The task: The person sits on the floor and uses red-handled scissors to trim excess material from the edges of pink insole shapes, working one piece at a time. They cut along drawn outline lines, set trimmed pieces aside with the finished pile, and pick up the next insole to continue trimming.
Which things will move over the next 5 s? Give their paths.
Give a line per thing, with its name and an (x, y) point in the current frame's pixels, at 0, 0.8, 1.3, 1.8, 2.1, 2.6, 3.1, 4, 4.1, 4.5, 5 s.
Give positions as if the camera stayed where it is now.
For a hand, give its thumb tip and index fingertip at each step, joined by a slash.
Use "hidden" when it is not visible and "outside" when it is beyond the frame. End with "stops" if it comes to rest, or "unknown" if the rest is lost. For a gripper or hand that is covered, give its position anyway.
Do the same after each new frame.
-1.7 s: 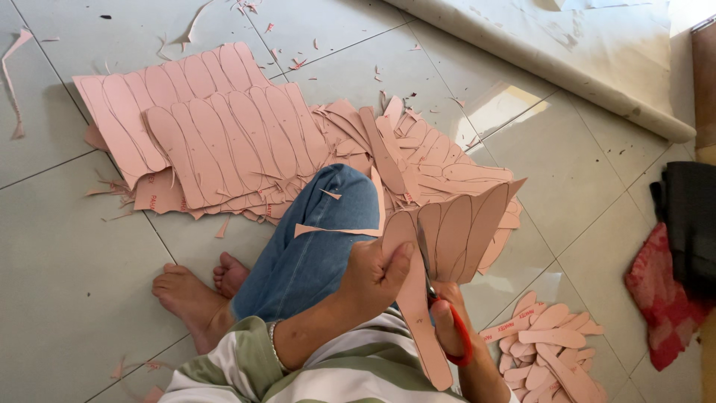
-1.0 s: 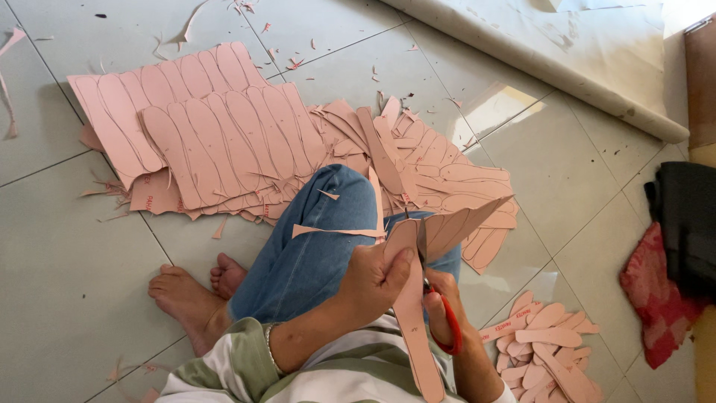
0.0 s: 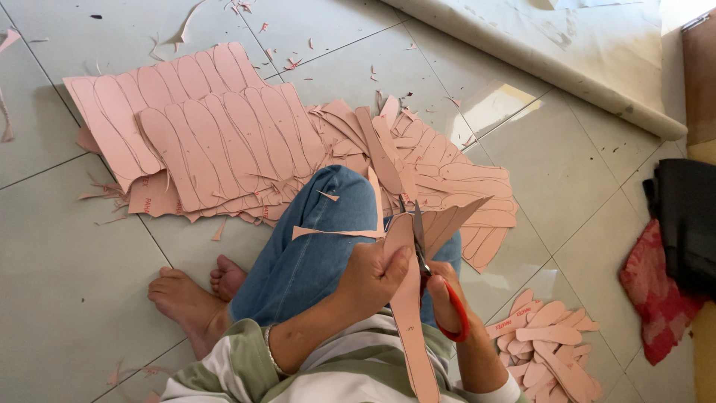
red-handled scissors: (425, 269) (440, 263) (476, 234) (469, 245) (444, 263) (429, 275) (428, 280) (459, 255) (461, 253) (529, 248) (547, 248)
pink insole piece: (407, 305) (389, 235) (414, 243) (349, 223) (319, 209) (323, 215) (317, 213) (356, 212) (359, 218) (411, 235) (442, 286)
small pink sheet with insole outlines: (447, 224) (393, 209) stops
left hand: (407, 251)/(403, 262) (371, 199)/(383, 207) (418, 250)/(407, 255) (425, 269)/(431, 250) (405, 234)/(411, 236) (412, 241)/(418, 240) (412, 245)/(416, 244) (425, 262)/(426, 265) (418, 252)/(420, 254) (369, 225)/(377, 222) (391, 331)/(392, 327)
right hand: (440, 280)/(415, 289) (414, 279)/(419, 293) (448, 247)/(440, 238) (438, 251)/(430, 253) (438, 278)/(417, 259) (432, 302)/(401, 275) (443, 305)/(412, 298) (430, 272)/(426, 274) (435, 269)/(432, 274) (493, 253)/(491, 258) (509, 253)/(503, 251)

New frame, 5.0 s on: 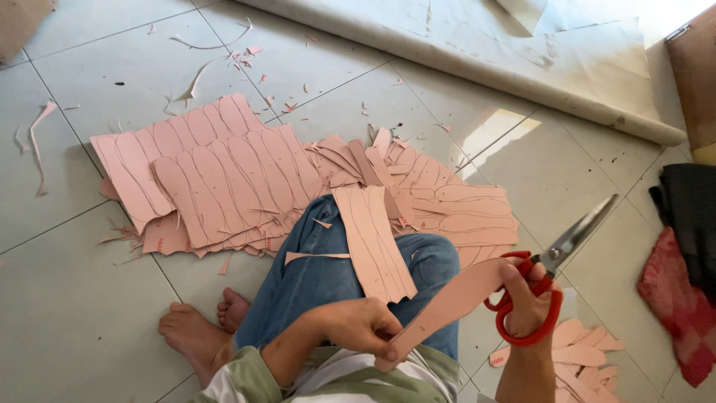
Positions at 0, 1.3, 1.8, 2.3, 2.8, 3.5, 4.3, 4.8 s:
red-handled scissors: (548, 262) (416, 290) (415, 293) (434, 286) (457, 264) (432, 284) (440, 258) (437, 258)
pink insole piece: (445, 307) (321, 206) (318, 208) (357, 209) (418, 263) (403, 260) (409, 283) (405, 287)
left hand: (397, 356)/(398, 352) (391, 253)/(393, 240) (395, 259)/(396, 246) (405, 279)/(404, 275) (410, 335)/(411, 324) (407, 279)/(413, 285) (409, 304)/(411, 309) (407, 306)/(409, 310)
right hand: (511, 269)/(504, 268) (410, 311)/(395, 290) (420, 310)/(392, 308) (437, 301)/(416, 310) (428, 277)/(426, 283) (427, 300)/(407, 298) (439, 266)/(426, 281) (444, 276)/(423, 284)

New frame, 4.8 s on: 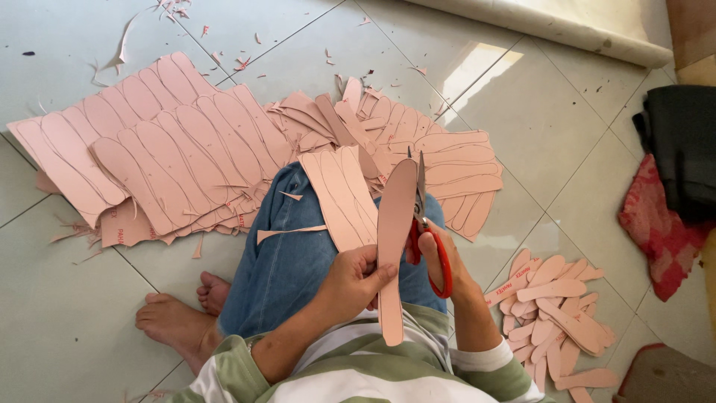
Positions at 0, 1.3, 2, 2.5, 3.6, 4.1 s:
red-handled scissors: (421, 216) (438, 212) (454, 219) (407, 243) (413, 249) (440, 232)
pink insole piece: (390, 249) (390, 260) (323, 219) (294, 212) (305, 214) (341, 206)
left hand: (394, 267)/(396, 271) (394, 277)/(394, 281) (396, 246)/(400, 227) (368, 217)/(376, 213) (373, 225)/(384, 221) (397, 239)/(401, 240)
right hand: (428, 235)/(409, 243) (453, 227)/(420, 237) (420, 231)/(414, 233) (409, 272)/(391, 253) (430, 269)/(406, 280) (418, 251)/(420, 259)

